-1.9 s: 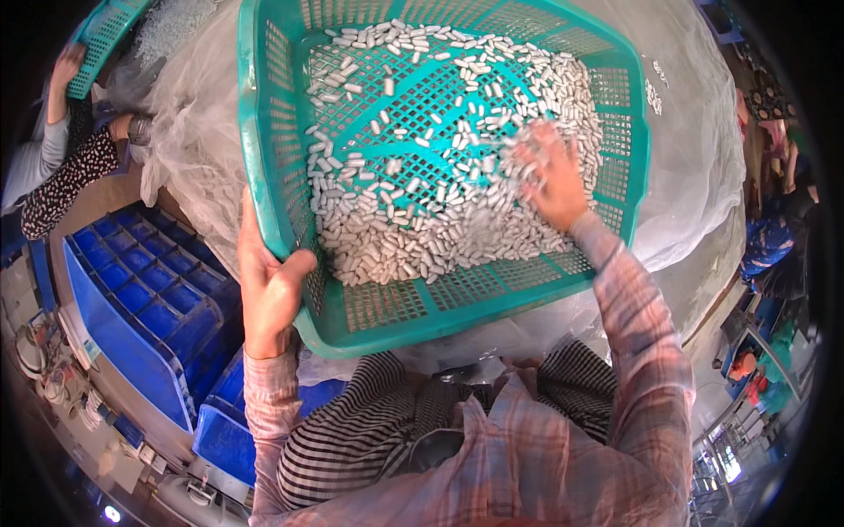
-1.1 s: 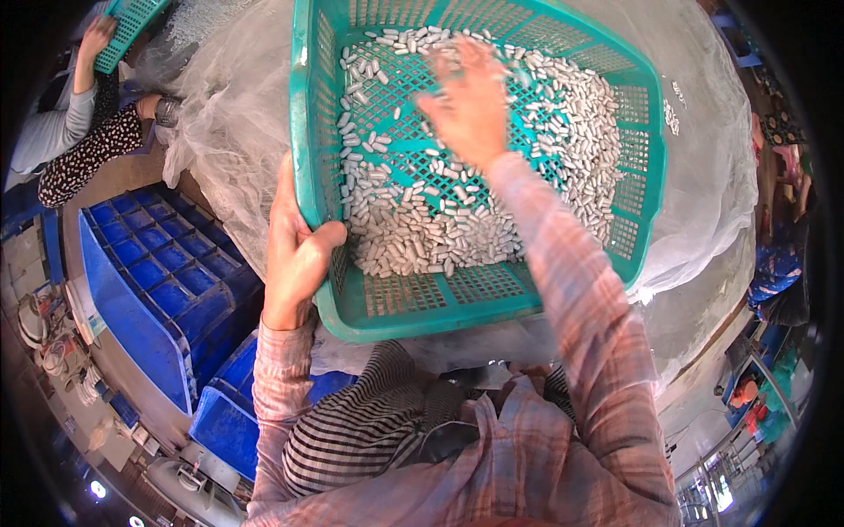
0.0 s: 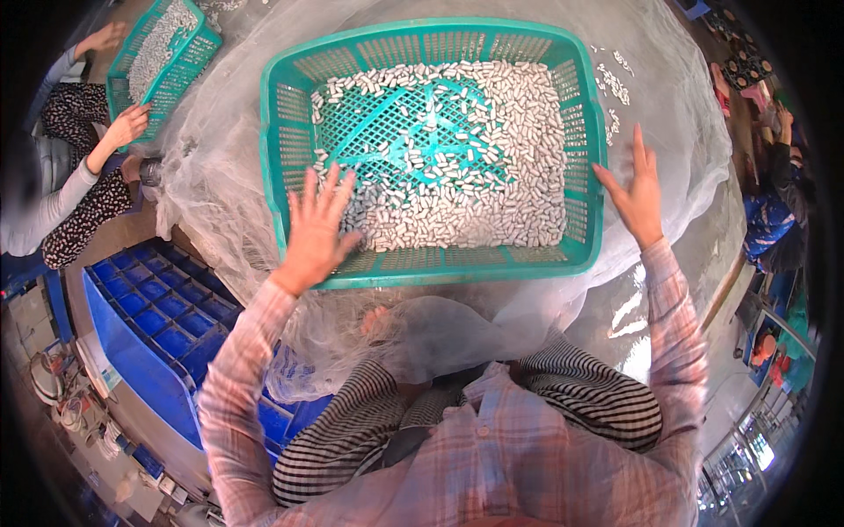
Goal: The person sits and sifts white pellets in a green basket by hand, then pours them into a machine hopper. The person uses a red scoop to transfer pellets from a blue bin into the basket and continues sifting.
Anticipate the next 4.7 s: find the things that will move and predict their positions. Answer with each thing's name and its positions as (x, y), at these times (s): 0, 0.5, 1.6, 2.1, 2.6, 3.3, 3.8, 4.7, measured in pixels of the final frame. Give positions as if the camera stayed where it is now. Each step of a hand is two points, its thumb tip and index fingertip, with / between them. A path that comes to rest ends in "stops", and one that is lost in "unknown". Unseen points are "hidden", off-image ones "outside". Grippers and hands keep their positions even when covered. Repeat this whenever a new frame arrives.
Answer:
green plastic basket: (435, 154) (475, 159) (511, 149) (517, 148) (503, 154) (493, 160) (505, 152) (512, 152)
batch of white pellets: (455, 165) (480, 168) (482, 159) (473, 164) (473, 164) (464, 168) (469, 165) (452, 168)
left hand: (349, 234)/(338, 177) (467, 240)/(469, 186) (467, 228)/(483, 180) (506, 269)/(540, 238) (552, 122)/(541, 91) (593, 197)/(595, 151) (479, 87)/(469, 64) (559, 250)/(586, 210)
right hand: (601, 170)/(609, 142) (619, 155)/(627, 110) (644, 142)/(651, 112) (649, 146)/(655, 112) (651, 152)/(661, 117) stops

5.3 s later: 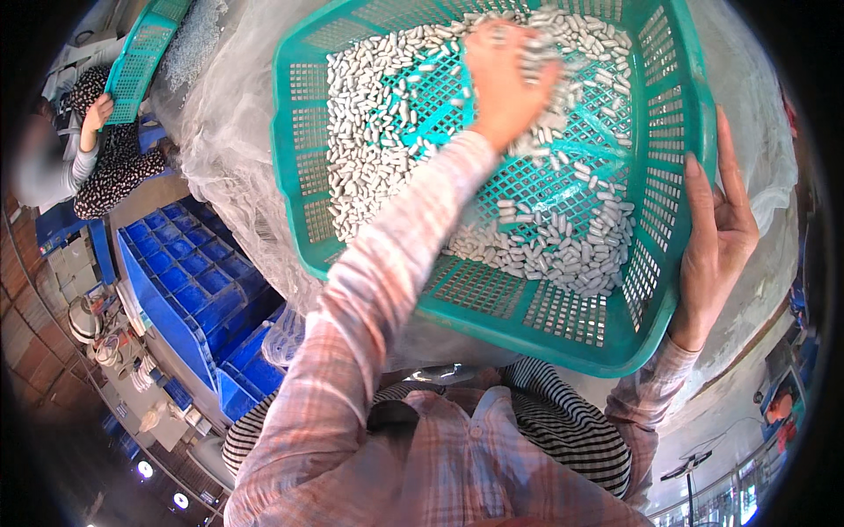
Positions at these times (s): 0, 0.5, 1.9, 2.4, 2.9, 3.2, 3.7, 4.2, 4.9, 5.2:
green plastic basket: (491, 153) (512, 102) (496, 147) (512, 158) (506, 152) (482, 143) (449, 141) (356, 188) (353, 189) (348, 189)
batch of white pellets: (472, 150) (483, 112) (466, 148) (483, 146) (465, 141) (446, 133) (418, 147) (410, 174) (393, 178) (402, 174)
left hand: (550, 69)/(529, 42) (428, 122)/(411, 73) (483, 255)/(521, 226) (535, 183)/(559, 135) (585, 148)/(581, 90) (447, 247)/(483, 219) (326, 203)/(324, 161) (274, 285)/(255, 212) (279, 274)/(251, 196) (270, 291)/(244, 220)
right hand: (689, 162)/(709, 117) (671, 67)/(677, 30) (676, 176)/(699, 135) (695, 107)/(702, 66) (661, 156)/(677, 118) (658, 146)/(671, 115) (649, 137)/(648, 92) (416, 98)/(455, 53) (360, 138)/(362, 80) (426, 222)/(413, 170)

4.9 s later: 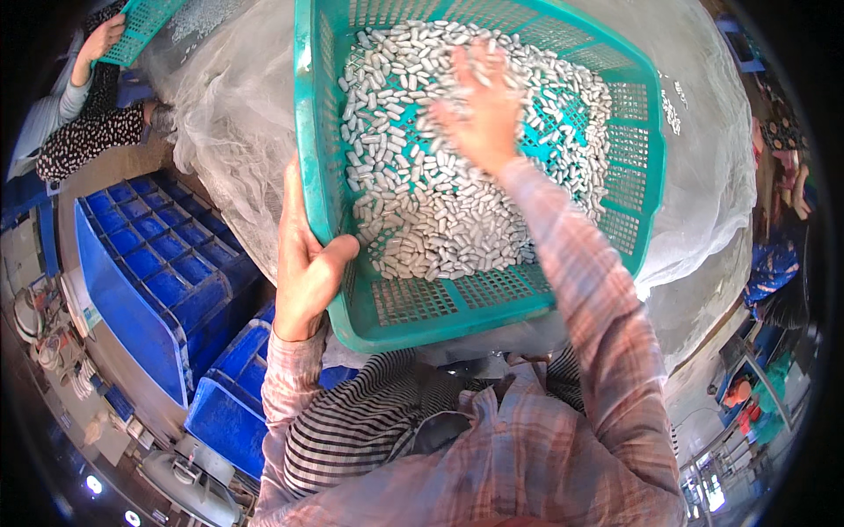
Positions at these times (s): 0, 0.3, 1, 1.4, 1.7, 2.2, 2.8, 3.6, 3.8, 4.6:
green plastic basket: (472, 153) (454, 154) (450, 152) (461, 161) (463, 164) (458, 161) (459, 163) (486, 153) (491, 144) (607, 157)
batch of white pellets: (464, 158) (461, 158) (471, 172) (472, 167) (468, 177) (464, 171) (467, 170) (488, 157) (492, 150) (515, 152)
left hand: (351, 243)/(316, 142) (324, 268)/(287, 176) (326, 262)/(300, 174) (323, 245)/(292, 158) (323, 250)/(297, 164) (317, 254)/(289, 171) (321, 251)/(291, 168) (393, 240)/(419, 195) (472, 258)/(514, 243) (481, 87)/(469, 66)
right hand: (434, 112)/(455, 56) (476, 209)/(478, 155) (512, 208)/(511, 166) (375, 247)/(349, 202) (533, 177)/(538, 140) (491, 241)/(468, 204) (462, 264)/(433, 234) (635, 206)/(643, 184) (625, 209)/(628, 198) (650, 217)/(662, 170)

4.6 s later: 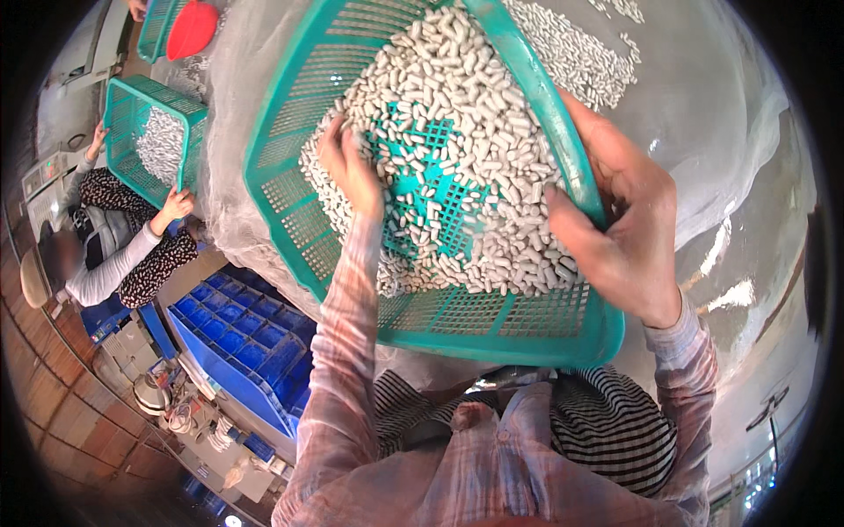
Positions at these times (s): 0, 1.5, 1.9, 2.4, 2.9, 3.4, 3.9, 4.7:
green plastic basket: (435, 165) (461, 174) (471, 171) (464, 181) (445, 193) (458, 191) (479, 177) (447, 161)
batch of white pellets: (448, 161) (470, 165) (476, 169) (469, 168) (446, 183) (478, 178) (485, 168) (432, 161)
left hand: (371, 129)/(354, 115) (481, 60)/(452, 42) (429, 172)/(407, 134) (499, 241)/(508, 189) (599, 144)/(567, 75) (327, 117)/(328, 114) (520, 203)/(527, 154) (431, 123)/(411, 81)
right hand: (568, 192)/(560, 107) (653, 203)/(652, 71) (651, 200)/(656, 80) (656, 209)/(656, 90) (655, 212)/(655, 96) (659, 219)/(667, 96) (670, 172)/(662, 50) (650, 194)/(659, 77)

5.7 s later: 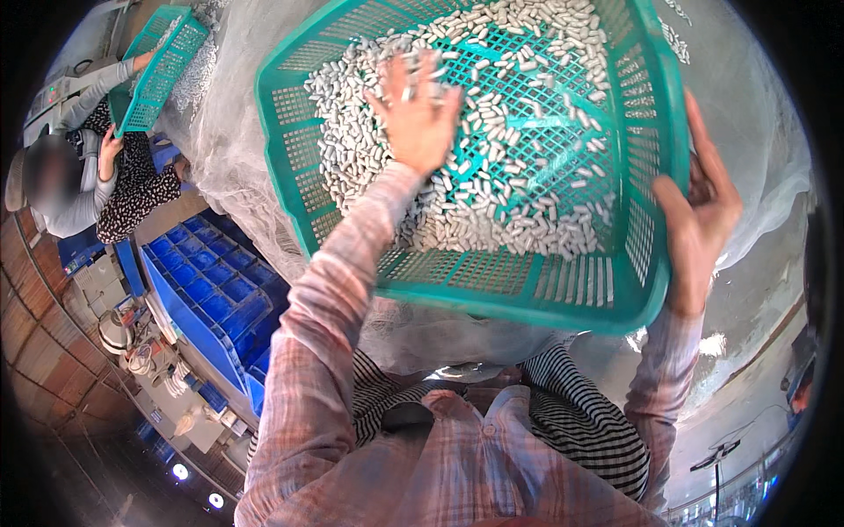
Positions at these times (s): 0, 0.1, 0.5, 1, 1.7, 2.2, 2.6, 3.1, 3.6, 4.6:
green plastic basket: (470, 134) (457, 136) (453, 128) (339, 191) (393, 179) (389, 171) (395, 175) (394, 173) (381, 173) (356, 180)
batch of white pellets: (448, 137) (436, 132) (435, 140) (458, 138) (455, 168) (426, 161) (446, 167) (430, 165) (411, 165) (444, 156)
left hand: (459, 107)/(430, 64) (505, 147)/(490, 95) (314, 202)/(288, 169) (280, 292)/(238, 207) (304, 290)/(271, 225) (308, 283)/(278, 220) (313, 306)/(286, 249) (306, 284)/(281, 226) (305, 275)/(278, 211) (298, 276)/(269, 208)
right hand: (659, 180)/(677, 100) (654, 165)/(666, 100) (635, 135)/(634, 81) (550, 88)/(571, 54) (502, 158)/(505, 103) (428, 253)/(395, 215) (519, 62)/(544, 49) (430, 250)/(403, 230) (343, 222)/(320, 184) (512, 142)/(511, 96)

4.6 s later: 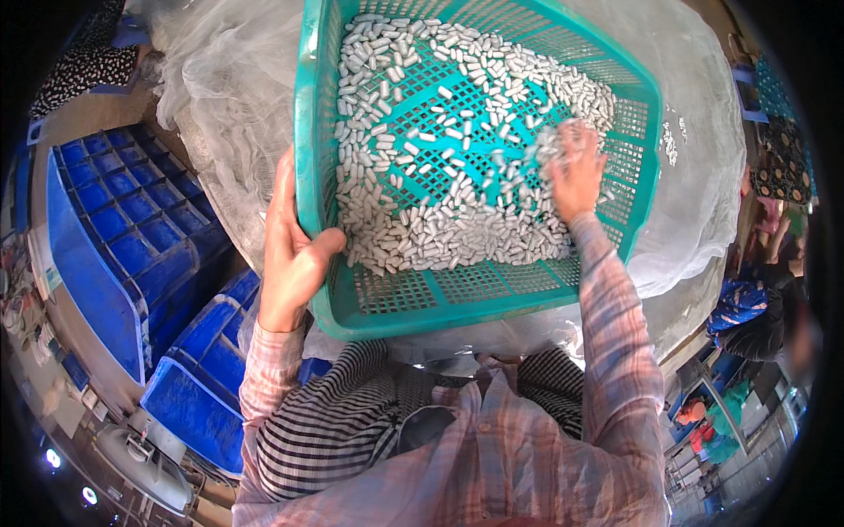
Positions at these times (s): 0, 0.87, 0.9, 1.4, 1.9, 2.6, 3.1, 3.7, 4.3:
green plastic basket: (467, 148) (488, 134) (490, 137) (511, 134) (557, 139) (569, 126) (573, 129) (562, 132) (566, 128)
batch of white pellets: (462, 153) (487, 142) (489, 144) (530, 141) (478, 123) (509, 120) (501, 132) (505, 138) (520, 128)
left hand: (334, 241)/(307, 141) (324, 151)/(307, 85) (317, 145)/(301, 79) (335, 155)/(330, 100) (548, 185)/(561, 131) (566, 102)/(571, 82) (452, 91)/(444, 49) (449, 131)/(458, 95) (560, 234)/(585, 214)
right hand: (531, 161)/(546, 125) (587, 207)/(577, 170) (598, 203)/(599, 166) (633, 212)/(658, 168) (672, 220)/(695, 176) (672, 218)/(694, 174) (671, 223)/(693, 179) stops

